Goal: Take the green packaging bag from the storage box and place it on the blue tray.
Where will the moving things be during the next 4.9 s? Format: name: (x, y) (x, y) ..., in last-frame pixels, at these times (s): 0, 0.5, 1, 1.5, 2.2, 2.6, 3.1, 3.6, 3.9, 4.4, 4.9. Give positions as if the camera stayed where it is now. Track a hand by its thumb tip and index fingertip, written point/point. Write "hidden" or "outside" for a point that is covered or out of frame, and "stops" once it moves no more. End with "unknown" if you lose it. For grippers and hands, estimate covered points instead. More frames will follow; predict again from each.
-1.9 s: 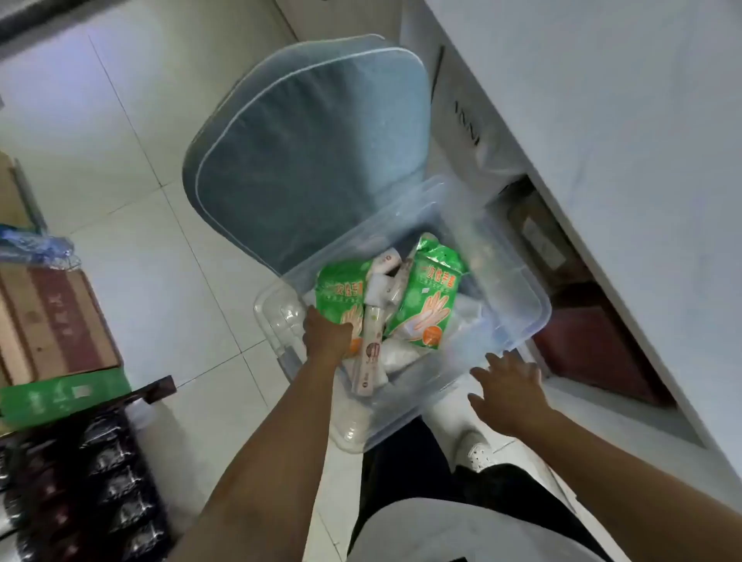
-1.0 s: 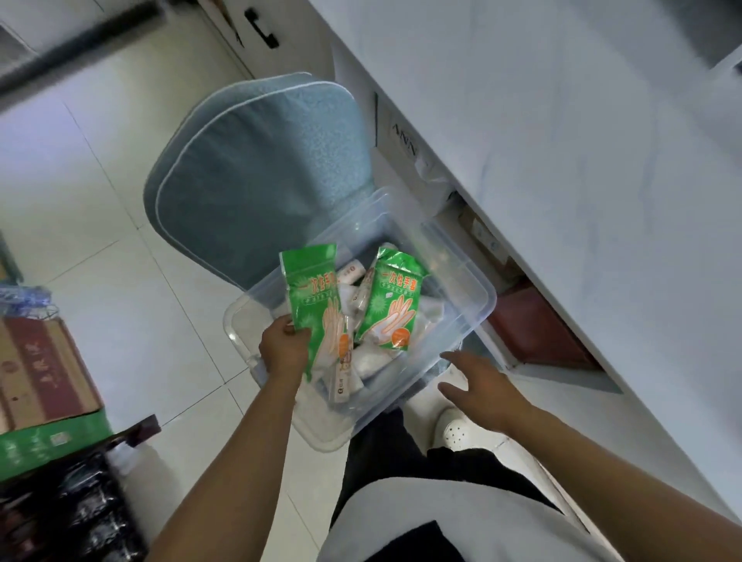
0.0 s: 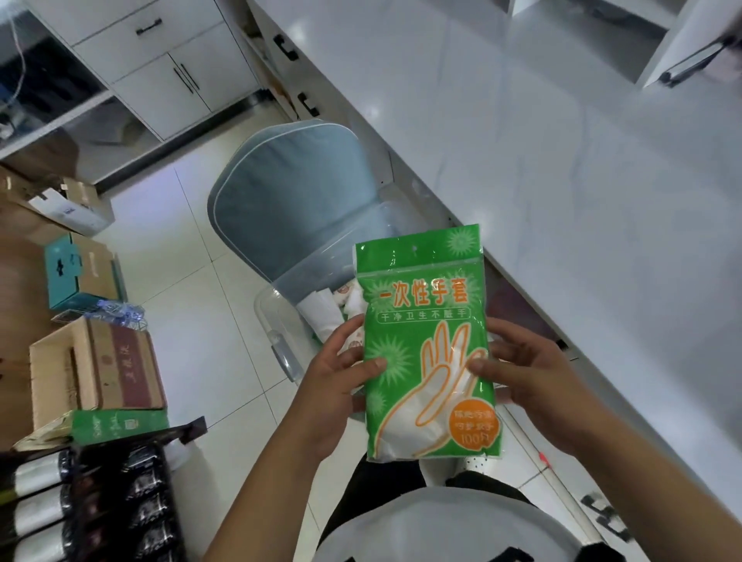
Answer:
green disposable glove packet: (427, 345) (426, 347) (427, 340) (436, 334) (533, 287) (647, 259) outside outside hidden hidden hidden
green disposable glove packet with price sticker: (395, 299) (395, 299) (397, 297) (402, 299) (359, 277) (368, 252) (629, 284) (692, 272) (654, 263) (648, 240) (657, 239)
left hand: (384, 361)/(370, 316) (374, 337)/(381, 323) (377, 322)/(367, 318) (383, 304)/(382, 308) (348, 301)/(347, 291) (352, 286)/(347, 264) (571, 338)/(572, 307) (623, 279)/(637, 236) (615, 279)/(642, 224) (610, 243)/(619, 240) (636, 259)/(642, 231)
right hand: (471, 367)/(464, 321) (449, 370)/(452, 334) (438, 364)/(443, 338) (446, 361)/(449, 335) (558, 314)/(573, 269) (688, 285)/(695, 259) (725, 322)/(729, 274) outside (706, 289)/(715, 264) (608, 262)/(650, 222) (673, 246)/(694, 220)

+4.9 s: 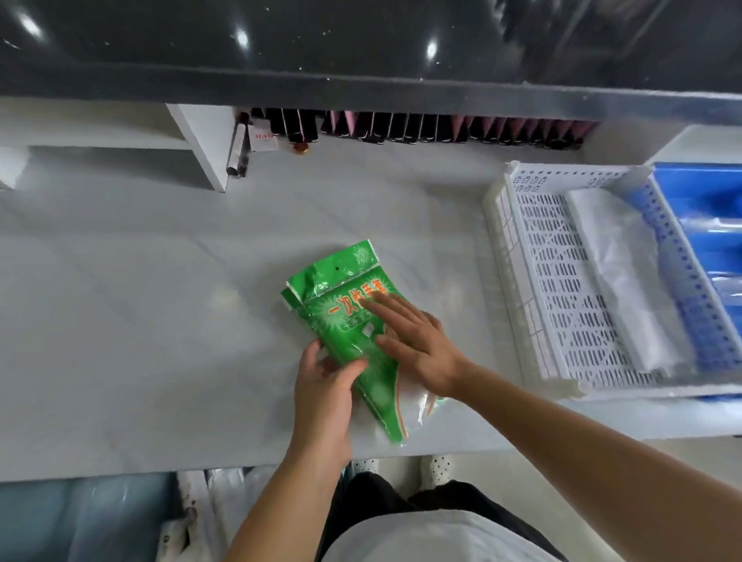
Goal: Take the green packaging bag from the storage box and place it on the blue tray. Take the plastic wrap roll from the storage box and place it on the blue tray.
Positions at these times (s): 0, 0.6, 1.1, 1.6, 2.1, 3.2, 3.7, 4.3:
green disposable glove packet with price sticker: (362, 334) (586, 279) outside outside outside outside hidden hidden
left hand: (366, 360)/(346, 329) (517, 313)/(482, 233) outside (727, 301)/outside (712, 296)/(701, 257) outside/(705, 234) (545, 502)/(488, 478) outside
right hand: (377, 335)/(365, 297) (606, 295)/(574, 269) outside outside outside outside (653, 426)/(587, 370) outside

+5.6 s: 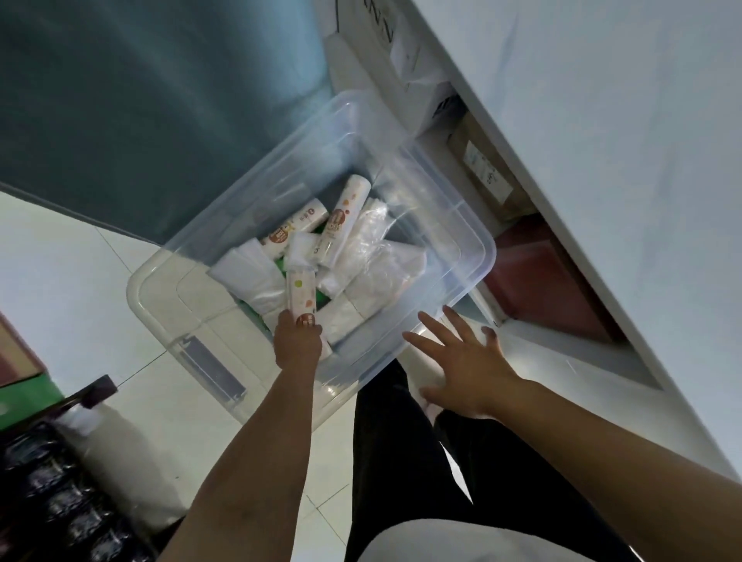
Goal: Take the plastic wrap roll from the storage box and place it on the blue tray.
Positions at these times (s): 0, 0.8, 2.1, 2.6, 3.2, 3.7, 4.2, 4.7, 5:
plastic wrap roll with printed label: (303, 306) (409, 295) (480, 368) (579, 474) outside hidden outside outside outside
plastic wrap roll with printed label: (342, 220) (342, 220) (342, 227) (386, 300) outside outside outside outside outside
left hand: (318, 325)/(293, 317) (405, 330)/(355, 243) (360, 264)/(335, 253) (435, 394)/(415, 353) outside outside outside outside outside
right hand: (419, 390)/(404, 327) (416, 301)/(390, 250) (465, 375)/(480, 334) (560, 480)/(578, 415) outside unknown

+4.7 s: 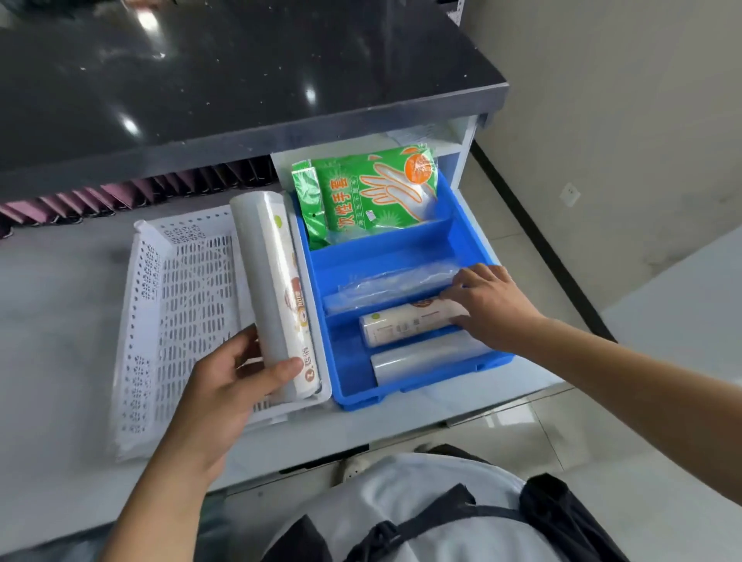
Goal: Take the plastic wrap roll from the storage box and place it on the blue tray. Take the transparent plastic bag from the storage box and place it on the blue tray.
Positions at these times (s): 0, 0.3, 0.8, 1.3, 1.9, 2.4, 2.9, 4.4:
plastic wrap roll with printed label: (417, 319) (423, 317) (449, 308) (484, 296) hidden hidden hidden hidden
plastic wrap roll with printed label: (277, 297) (346, 292) (436, 314) (420, 320) stops
left hand: (305, 370)/(291, 321) (358, 364)/(342, 306) (405, 344)/(418, 295) (426, 354)/(416, 290) outside outside outside outside
right hand: (455, 318)/(440, 294) (469, 306)/(457, 288) (532, 321)/(524, 289) (533, 354)/(513, 311) outside outside outside outside

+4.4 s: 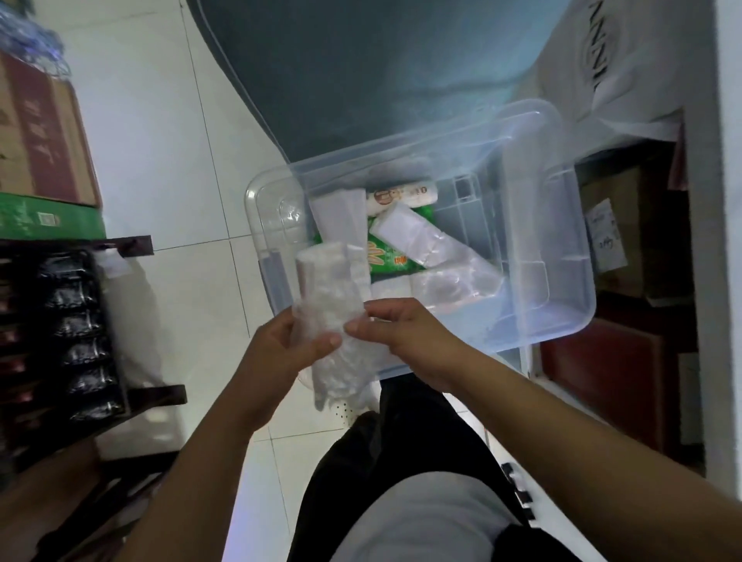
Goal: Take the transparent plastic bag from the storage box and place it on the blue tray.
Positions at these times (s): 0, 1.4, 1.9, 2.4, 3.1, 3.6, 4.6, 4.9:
bundle of transparent plastic bags: (336, 322) (317, 296) (394, 453) outside outside outside outside outside
folded transparent plastic bags: (435, 287) (416, 274) outside hidden hidden hidden hidden hidden
left hand: (338, 338)/(335, 306) (278, 287)/(274, 236) (362, 548)/(380, 497) outside outside outside outside outside
right hand: (350, 330)/(341, 324) (417, 258)/(406, 235) (483, 507)/(448, 439) outside outside outside outside outside

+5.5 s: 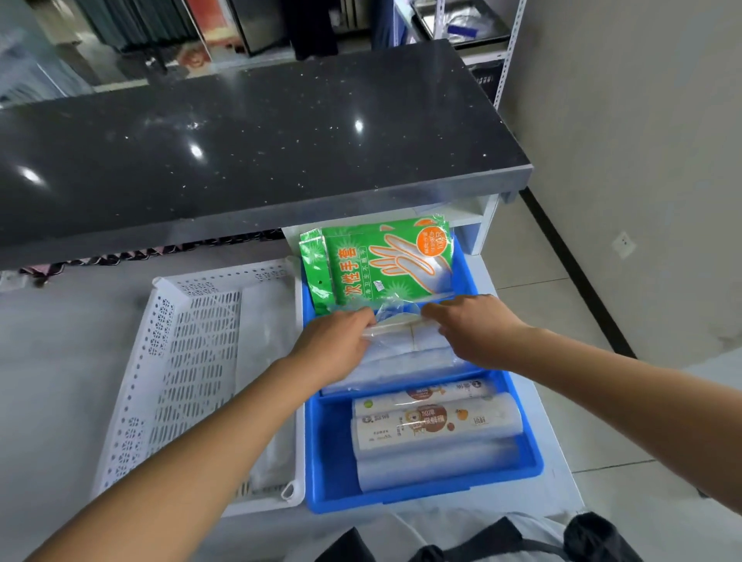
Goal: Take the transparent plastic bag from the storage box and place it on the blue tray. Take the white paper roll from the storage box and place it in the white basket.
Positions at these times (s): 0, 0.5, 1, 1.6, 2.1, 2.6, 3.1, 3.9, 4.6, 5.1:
bundle of transparent plastic bags: (400, 336) (392, 331) (399, 338) (353, 406) hidden hidden hidden hidden hidden hidden
left hand: (364, 336)/(368, 324) (361, 324)/(365, 305) (351, 334)/(352, 297) outside outside outside outside outside outside outside
right hand: (442, 322)/(421, 306) (434, 308)/(416, 296) (424, 322)/(420, 293) outside/(182, 547) outside outside outside outside outside outside

